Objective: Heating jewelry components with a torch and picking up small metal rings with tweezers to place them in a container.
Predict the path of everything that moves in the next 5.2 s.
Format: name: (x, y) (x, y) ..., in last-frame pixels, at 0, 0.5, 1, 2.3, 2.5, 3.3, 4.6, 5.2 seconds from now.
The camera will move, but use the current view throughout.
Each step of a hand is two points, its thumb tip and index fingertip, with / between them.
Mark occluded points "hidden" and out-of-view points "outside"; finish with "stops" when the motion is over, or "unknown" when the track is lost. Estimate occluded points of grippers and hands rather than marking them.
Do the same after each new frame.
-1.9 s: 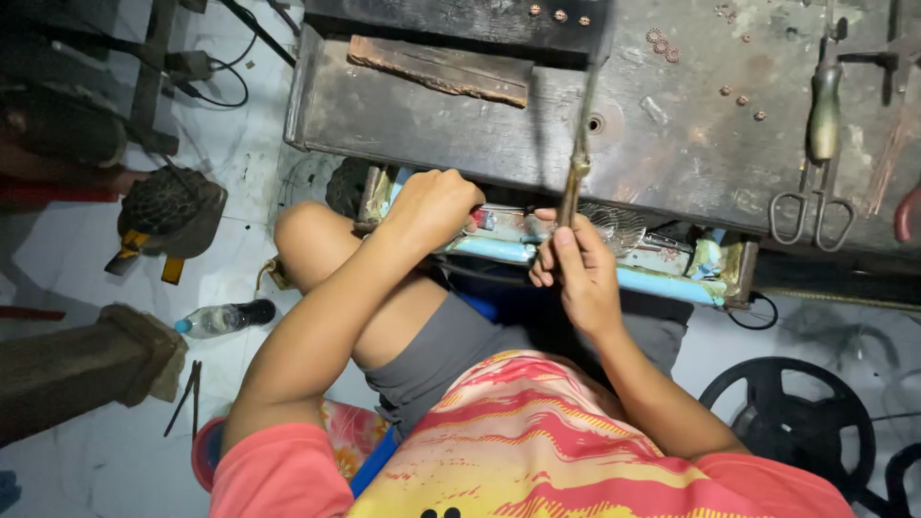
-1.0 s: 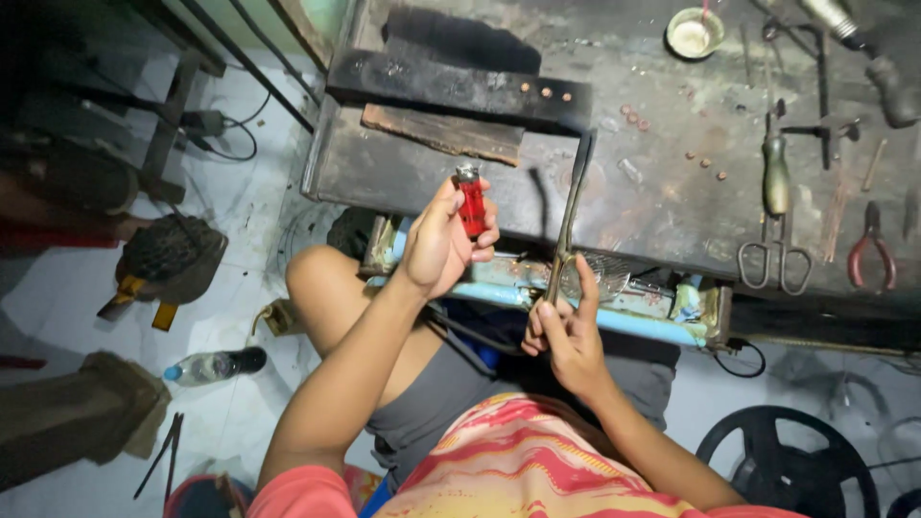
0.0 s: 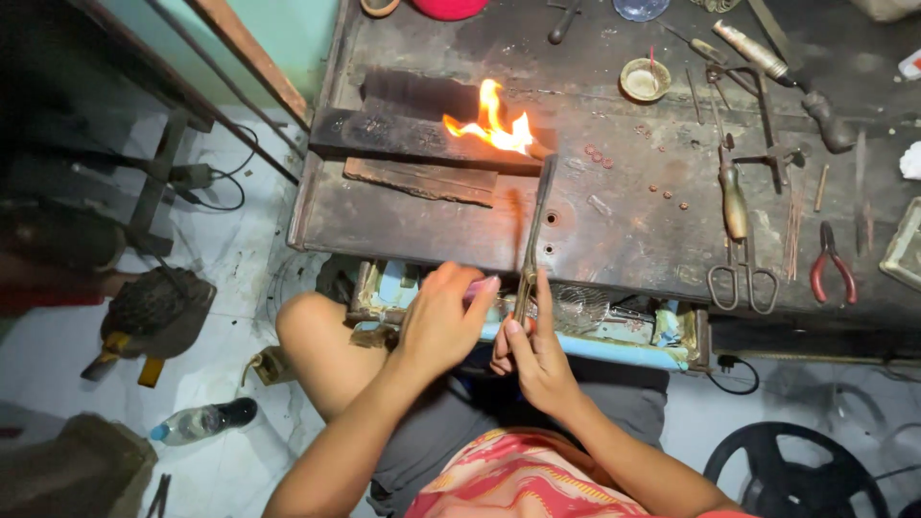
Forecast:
metal gas torch: (534, 237) (441, 209) (466, 217) (484, 220) (460, 203) (480, 215) (463, 201) (468, 209)
red lighter: (476, 289) (449, 303) hidden hidden hidden hidden hidden hidden
left hand: (495, 284)/(483, 283) (436, 273)/(419, 235) (451, 282)/(450, 243) (468, 281)/(470, 248) (447, 269)/(445, 232) (462, 281)/(465, 246) (449, 266)/(449, 229) (453, 274)/(454, 241)
right hand: (515, 328)/(538, 274) (471, 365)/(494, 280) (556, 302)/(548, 284) (563, 295)/(551, 283) stops

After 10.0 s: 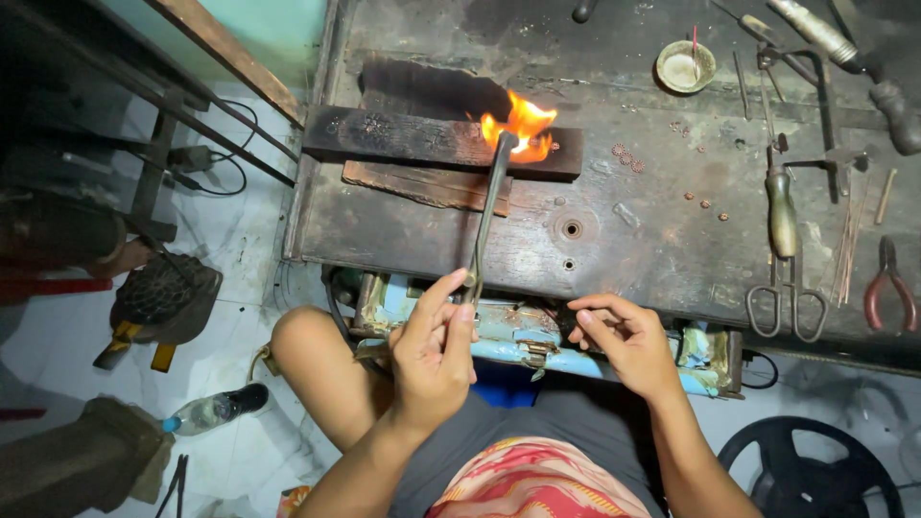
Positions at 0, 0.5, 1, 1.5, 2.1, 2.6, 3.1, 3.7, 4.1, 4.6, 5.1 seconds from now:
metal gas torch: (484, 235) (483, 232) (482, 232) (479, 231) (451, 234) (457, 233) (466, 236) (535, 241) (532, 238) (532, 237) (504, 238)
left hand: (463, 311)/(463, 274) (464, 309)/(463, 272) (462, 307)/(462, 271) (460, 306)/(460, 270) (443, 304)/(436, 269) (449, 302)/(438, 266) (456, 306)/(451, 270) (501, 315)/(525, 282) (501, 312)/(522, 280) (498, 308)/(526, 276) (488, 304)/(489, 271)

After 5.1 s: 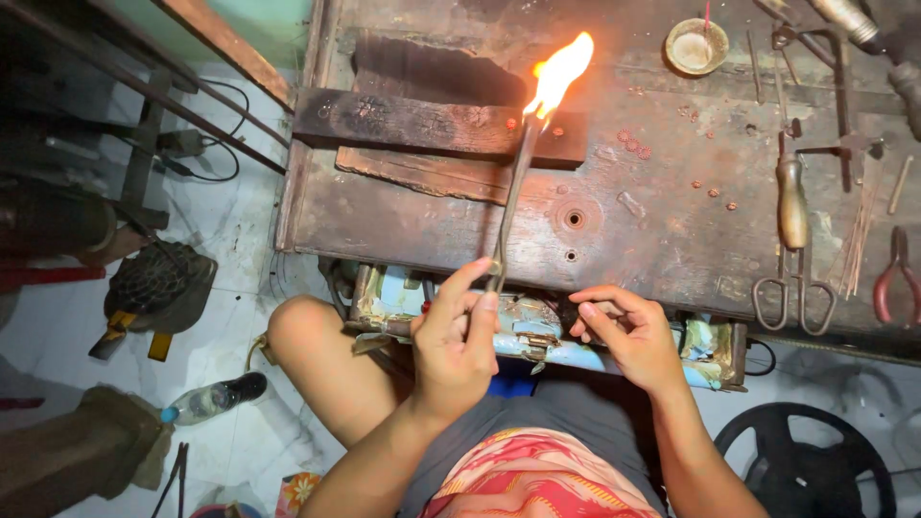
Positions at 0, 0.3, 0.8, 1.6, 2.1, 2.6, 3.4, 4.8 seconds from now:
left hand: (488, 299)/(489, 265) (476, 301)/(478, 264) (475, 301)/(477, 264) (476, 297)/(480, 260) (473, 298)/(471, 256) (479, 297)/(484, 260) (472, 290)/(479, 251) (477, 305)/(478, 266)

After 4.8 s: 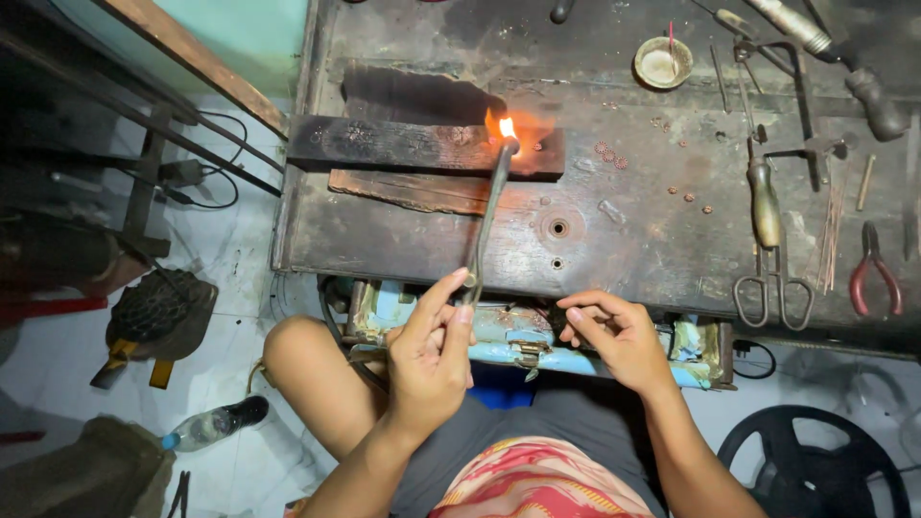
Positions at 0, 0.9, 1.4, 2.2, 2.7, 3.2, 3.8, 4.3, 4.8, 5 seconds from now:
metal gas torch: (484, 239) (478, 231) (475, 232) (480, 244) (466, 246) (463, 246) (461, 243) (464, 241) (484, 247) (534, 253)
left hand: (464, 313)/(464, 275) (461, 304)/(458, 264) (457, 305)/(457, 268) (462, 314)/(460, 277) (454, 314)/(449, 279) (453, 315)/(446, 282) (452, 310)/(443, 275) (455, 308)/(447, 273) (471, 314)/(465, 281) (502, 319)/(525, 292)

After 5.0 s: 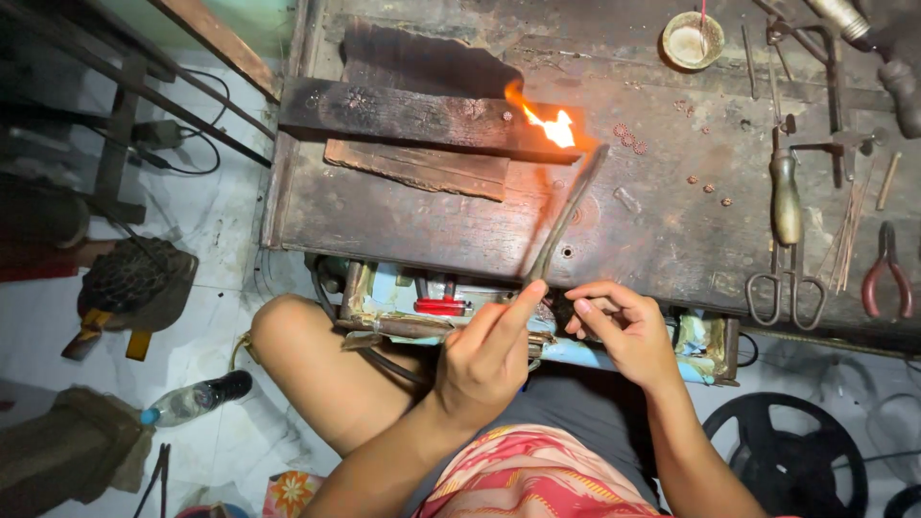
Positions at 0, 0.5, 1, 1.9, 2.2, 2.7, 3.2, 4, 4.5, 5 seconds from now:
metal gas torch: (553, 242) (552, 238) (550, 236) (510, 216) (509, 220) (509, 210) (516, 209) (513, 223) stops
left hand: (514, 310)/(542, 284) (513, 306)/(547, 280) (513, 303)/(545, 276) (486, 288)/(491, 248) (484, 293)/(492, 254) (484, 288)/(486, 246) (495, 290)/(492, 246) (488, 300)/(489, 258) stops

